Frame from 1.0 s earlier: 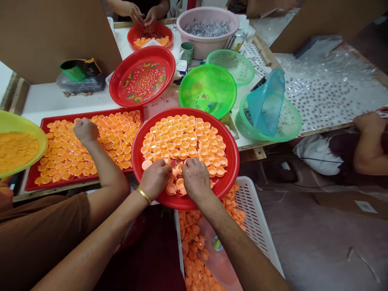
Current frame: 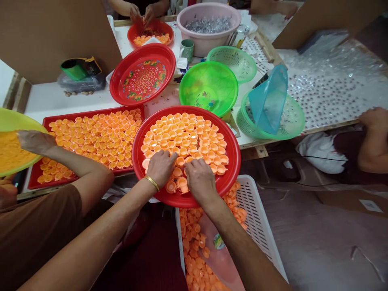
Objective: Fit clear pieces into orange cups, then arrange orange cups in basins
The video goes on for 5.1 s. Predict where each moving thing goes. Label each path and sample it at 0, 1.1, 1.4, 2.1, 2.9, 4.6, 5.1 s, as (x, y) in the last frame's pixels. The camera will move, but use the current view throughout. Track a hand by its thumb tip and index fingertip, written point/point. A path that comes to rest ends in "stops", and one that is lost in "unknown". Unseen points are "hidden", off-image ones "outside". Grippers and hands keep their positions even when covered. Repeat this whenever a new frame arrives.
round red basin of arranged orange cups: (186, 156) (186, 156) (186, 156) (186, 156) (186, 156) (196, 157) (192, 157)
left hand: (172, 164)/(174, 159) (191, 174)/(189, 180) (190, 177)/(190, 180) (185, 188)/(182, 191) (182, 200)/(183, 197) (152, 172)/(149, 176) (151, 163)/(149, 161)
right hand: (186, 169)/(184, 168) (208, 185)/(207, 189) (216, 184)/(213, 187) (199, 187)/(198, 189) (195, 184)/(192, 183) unknown

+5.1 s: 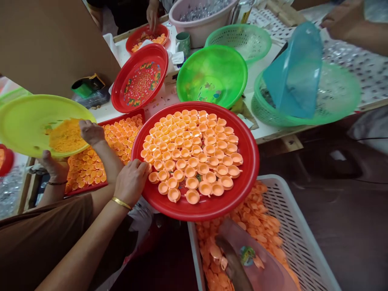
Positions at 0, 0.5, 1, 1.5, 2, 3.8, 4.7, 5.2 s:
round red basin of arranged orange cups: (193, 159) (185, 159) stops
handful of orange cups: hidden (236, 279) (212, 266) (212, 256) (204, 246) hidden hidden hidden
left hand: (148, 170)/(148, 168) (150, 171)/(151, 171) (183, 198)/(183, 197) (187, 201)/(189, 190) (195, 193)/(193, 194) (211, 218)/(208, 219) (209, 192)/(209, 195) (214, 158)/(211, 150)

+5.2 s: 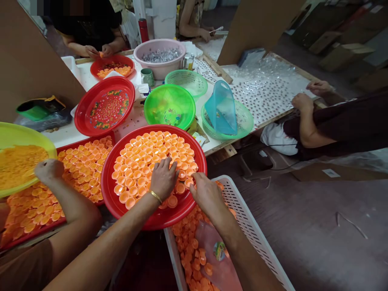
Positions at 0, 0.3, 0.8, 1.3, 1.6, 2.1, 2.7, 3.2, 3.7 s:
left hand: (177, 170)/(175, 165) (182, 167)/(183, 157) (191, 170)/(192, 159) (172, 158)/(172, 147) (172, 160)/(172, 148) (178, 188)/(178, 172) (181, 174)/(179, 159) (173, 192)/(176, 183) (183, 199)/(186, 192)
right hand: (192, 184)/(191, 179) (193, 179)/(192, 174) (195, 172)/(193, 164) (187, 184)/(189, 176) (186, 185)/(188, 176) (182, 188)/(183, 182) (188, 187)/(189, 179) (187, 179)/(186, 187) (186, 191)/(183, 182)

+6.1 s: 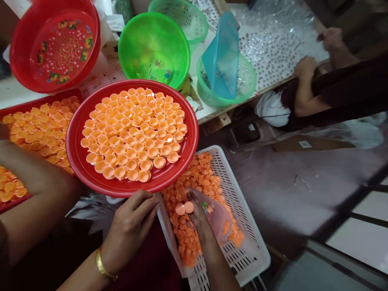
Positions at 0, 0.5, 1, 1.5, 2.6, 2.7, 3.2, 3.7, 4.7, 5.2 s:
round red basin with floral print: (56, 44) (56, 44) (56, 44) (56, 44) (56, 44) (56, 44) (56, 44) (56, 44) (56, 44) (48, 45)
handful of orange cups: (185, 209) (192, 223) (174, 199) (174, 178) (194, 195) (189, 198) hidden hidden hidden hidden
left hand: (155, 205)/(163, 201) (168, 191)/(171, 185) (152, 168)/(152, 166) (160, 166)/(166, 164) (167, 179)/(166, 172) (166, 178)/(167, 176) (158, 177)/(156, 180) (162, 173)/(161, 173) (125, 123)/(126, 108) (40, 54)/(54, 61)
right hand: (191, 193)/(188, 190) (199, 200)/(190, 195) (176, 184)/(175, 182) (170, 178)/(167, 168) (197, 177)/(195, 178) (193, 180)/(191, 179) (183, 197)/(183, 198) (186, 163)/(183, 156) unknown

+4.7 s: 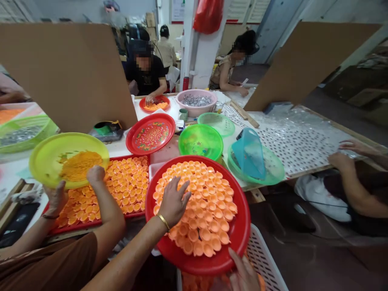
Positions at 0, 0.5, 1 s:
round red basin with floral print: (150, 134) (150, 134) (132, 80)
left hand: (187, 190)/(188, 180) (151, 142)/(152, 144) (128, 122)/(127, 120)

